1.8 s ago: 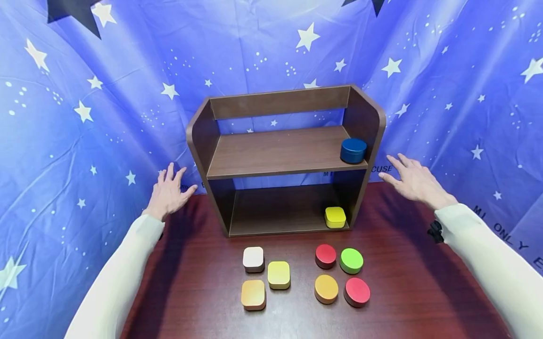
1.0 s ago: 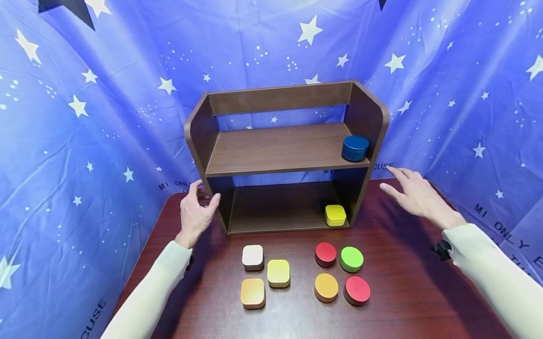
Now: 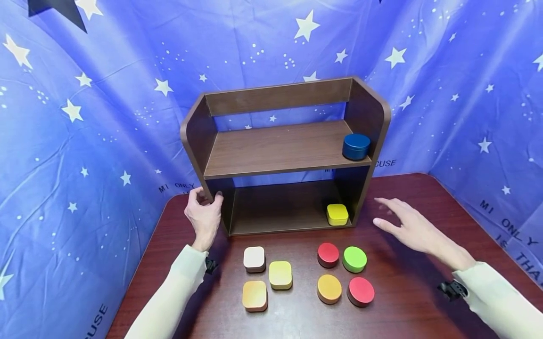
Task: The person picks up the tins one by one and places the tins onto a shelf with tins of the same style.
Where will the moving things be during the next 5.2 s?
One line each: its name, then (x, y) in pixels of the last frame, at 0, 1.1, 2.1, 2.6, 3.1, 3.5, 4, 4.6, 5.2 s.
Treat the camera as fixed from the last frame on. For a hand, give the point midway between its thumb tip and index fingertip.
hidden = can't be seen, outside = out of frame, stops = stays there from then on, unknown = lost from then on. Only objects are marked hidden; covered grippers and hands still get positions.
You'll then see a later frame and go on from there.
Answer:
round green tin: (355, 259) (355, 259) (355, 259) (355, 258) (355, 259) (355, 257) (352, 241) (330, 208) (320, 176)
right hand: (381, 211) (368, 248) (361, 258) (359, 260) (359, 261) (359, 259) (355, 243) (334, 210) (325, 176)

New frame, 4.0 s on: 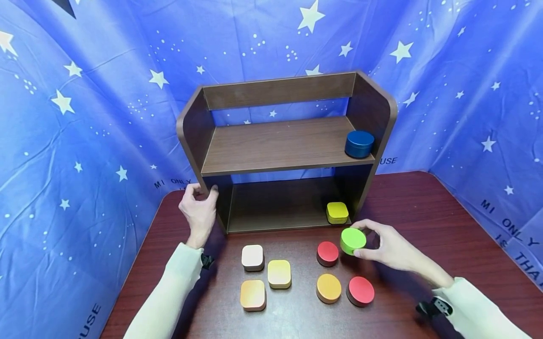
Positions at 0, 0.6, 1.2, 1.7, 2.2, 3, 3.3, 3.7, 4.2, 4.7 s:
round green tin: (353, 241) (332, 208) (323, 175) (318, 159) (315, 152) (320, 146) stops
right hand: (356, 243) (336, 210) (328, 175) (322, 158) (319, 152) (324, 147) (325, 146) (325, 149) (331, 158) (348, 184)

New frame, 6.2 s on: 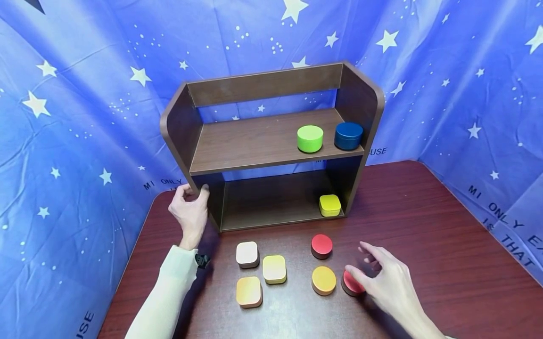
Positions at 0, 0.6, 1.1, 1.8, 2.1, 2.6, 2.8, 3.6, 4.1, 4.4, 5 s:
round red tin: (353, 282) (353, 282) (353, 282) (353, 282) (353, 282) (355, 280) (355, 281) (347, 264) (328, 247) (315, 235) (300, 218)
right hand: (358, 258) (360, 269) (359, 281) (358, 283) (359, 284) (358, 286) (359, 286) (350, 266) (332, 250) (318, 239) (304, 221)

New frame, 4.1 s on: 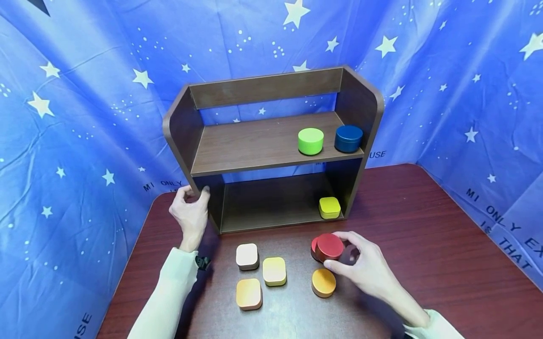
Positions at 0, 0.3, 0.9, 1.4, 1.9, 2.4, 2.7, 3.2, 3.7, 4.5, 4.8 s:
round red tin: (329, 249) (316, 237) (302, 220) (292, 199) (279, 178) (267, 159) (268, 154) (270, 152) (275, 149) (279, 147) (281, 147)
right hand: (332, 252) (319, 241) (305, 222) (294, 203) (281, 181) (269, 161) (270, 155) (272, 152) (278, 150) (282, 149) (284, 148)

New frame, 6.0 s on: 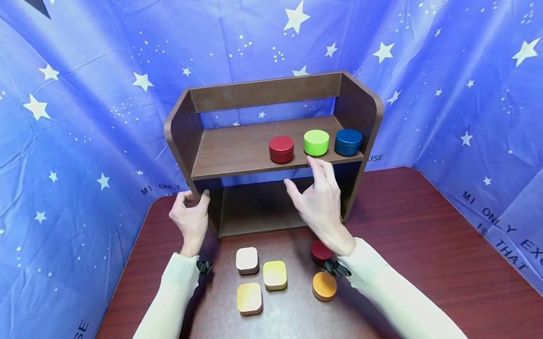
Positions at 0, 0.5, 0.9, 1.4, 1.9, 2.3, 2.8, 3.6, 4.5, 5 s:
right hand: (300, 169) (320, 190) (335, 202) (344, 217) (342, 234) (341, 238) (340, 241) (332, 248) (327, 253) (326, 254)

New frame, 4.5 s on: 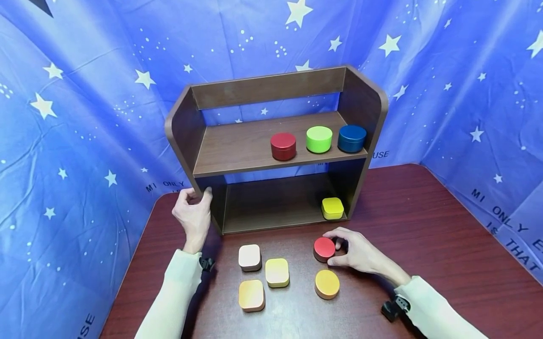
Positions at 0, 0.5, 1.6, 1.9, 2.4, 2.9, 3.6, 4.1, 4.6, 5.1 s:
round red tin: (324, 250) (324, 249) (303, 235) (291, 225) (280, 211) (269, 194) (247, 172) (243, 159) (249, 155) (252, 153)
right hand: (330, 252) (329, 253) (308, 238) (296, 228) (284, 212) (272, 194) (251, 172) (247, 159) (253, 153) (257, 154)

